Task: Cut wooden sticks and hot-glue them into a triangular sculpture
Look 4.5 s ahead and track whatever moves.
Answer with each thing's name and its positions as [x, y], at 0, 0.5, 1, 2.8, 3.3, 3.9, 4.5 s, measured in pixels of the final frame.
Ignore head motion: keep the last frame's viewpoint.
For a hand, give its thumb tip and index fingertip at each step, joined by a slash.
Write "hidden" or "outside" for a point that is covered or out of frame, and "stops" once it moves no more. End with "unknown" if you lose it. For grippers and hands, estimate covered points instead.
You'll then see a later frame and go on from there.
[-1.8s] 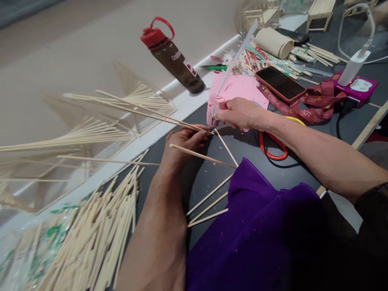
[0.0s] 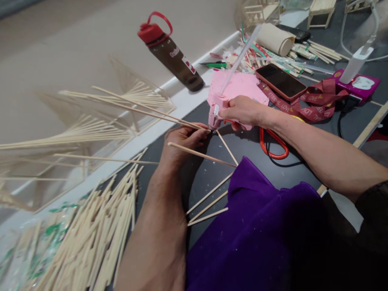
pink hot glue gun: [220, 105] [222, 104] [221, 104] [249, 99] stops
long wooden stick: [152, 113] [151, 113] [150, 113] [157, 115] [151, 118] [151, 118] [154, 121]
right hand: [220, 118]/[222, 124] [222, 117]/[225, 123] [222, 116]/[226, 124] [222, 126]/[216, 128] [218, 133]/[216, 132] [217, 136]/[216, 136] [217, 136]/[215, 135]

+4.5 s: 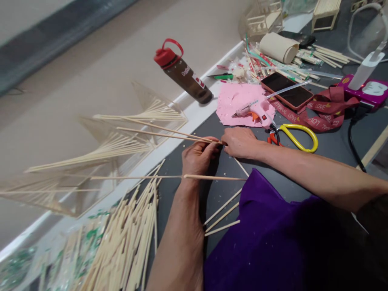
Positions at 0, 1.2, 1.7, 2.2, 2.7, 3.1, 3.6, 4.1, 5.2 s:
long wooden stick: [170, 136] [173, 130] [172, 126] [173, 128] [173, 125] [173, 127] [171, 126] [171, 128] [171, 132]
right hand: [227, 145]/[225, 144] [227, 139]/[223, 140] [226, 140]/[224, 141] [228, 144]/[225, 143] [223, 140]/[223, 137] [222, 141]/[223, 139] [225, 136]/[223, 137] [229, 144]/[226, 142] [228, 138]/[223, 139]

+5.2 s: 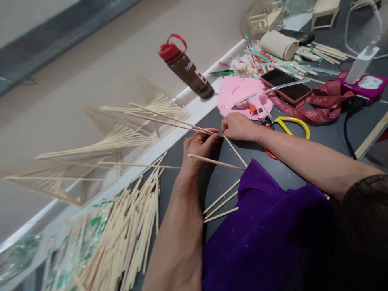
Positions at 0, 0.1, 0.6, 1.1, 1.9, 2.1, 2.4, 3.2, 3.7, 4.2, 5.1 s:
pink hot glue gun: [255, 103] [255, 103] [255, 103] [255, 103] [255, 103] [255, 103] [255, 103] [254, 102] [253, 101] [236, 89] [232, 111]
long wooden stick: [173, 124] [174, 123] [173, 124] [172, 123] [171, 123] [170, 123] [171, 124] [179, 121] [182, 121] [181, 122] [169, 127]
right hand: [228, 131]/[223, 133] [228, 130]/[223, 133] [228, 135]/[223, 136] [229, 135]/[223, 136] [228, 134]/[223, 136] [228, 135]/[223, 137] [227, 134]/[223, 134] [237, 100]/[237, 107] [255, 111]/[262, 106] [238, 98]/[241, 103] [234, 119]/[234, 120]

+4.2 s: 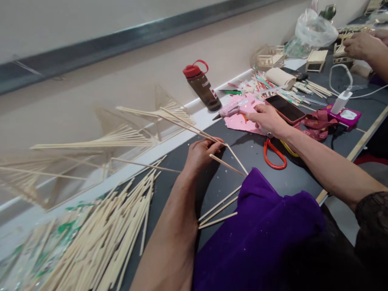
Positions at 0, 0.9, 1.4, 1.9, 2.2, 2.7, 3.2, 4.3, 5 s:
pink hot glue gun: [244, 107] [238, 124] [236, 123] [236, 124] [236, 124] [234, 123] [236, 124] [242, 121] [243, 114]
long wooden stick: [190, 129] [180, 133] [180, 133] [181, 133] [181, 133] [181, 133] [182, 132] [188, 134] [190, 131]
left hand: [222, 143]/[223, 146] [220, 146]/[220, 145] [221, 146]/[219, 146] [221, 146]/[220, 146] [220, 145]/[219, 146] [221, 146]/[220, 146] [222, 145]/[220, 145] [219, 138]/[214, 134] [220, 137]/[214, 133]
right hand: [246, 115]/[247, 118] [239, 131]/[238, 132] [239, 130]/[239, 133] [241, 133]/[239, 135] [241, 134]/[240, 135] [238, 131]/[239, 132] [241, 133]/[241, 136] [243, 127]/[245, 128] [242, 122]/[244, 118]

